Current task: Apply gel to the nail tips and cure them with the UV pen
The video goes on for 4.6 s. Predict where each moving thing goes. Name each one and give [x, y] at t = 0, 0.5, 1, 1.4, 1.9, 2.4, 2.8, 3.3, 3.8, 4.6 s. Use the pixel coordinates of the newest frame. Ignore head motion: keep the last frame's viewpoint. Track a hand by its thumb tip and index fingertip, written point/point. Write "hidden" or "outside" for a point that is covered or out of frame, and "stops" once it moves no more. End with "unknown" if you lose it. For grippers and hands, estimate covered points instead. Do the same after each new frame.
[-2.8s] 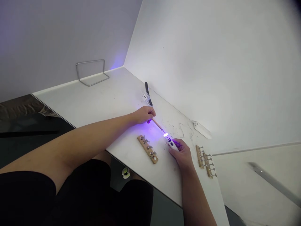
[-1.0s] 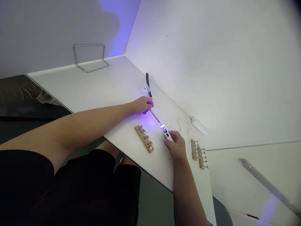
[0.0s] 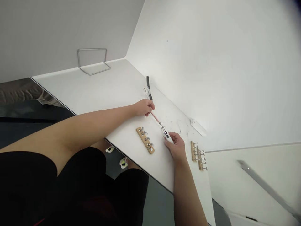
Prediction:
right hand: [165, 141]/[167, 134] [166, 140]/[168, 134] [166, 139]/[168, 133] [165, 139]/[168, 133] [165, 138]/[169, 133] [164, 138]/[169, 134] [165, 138]/[170, 134] [164, 138]/[169, 134] [164, 138]/[168, 134] [166, 125]/[169, 120]

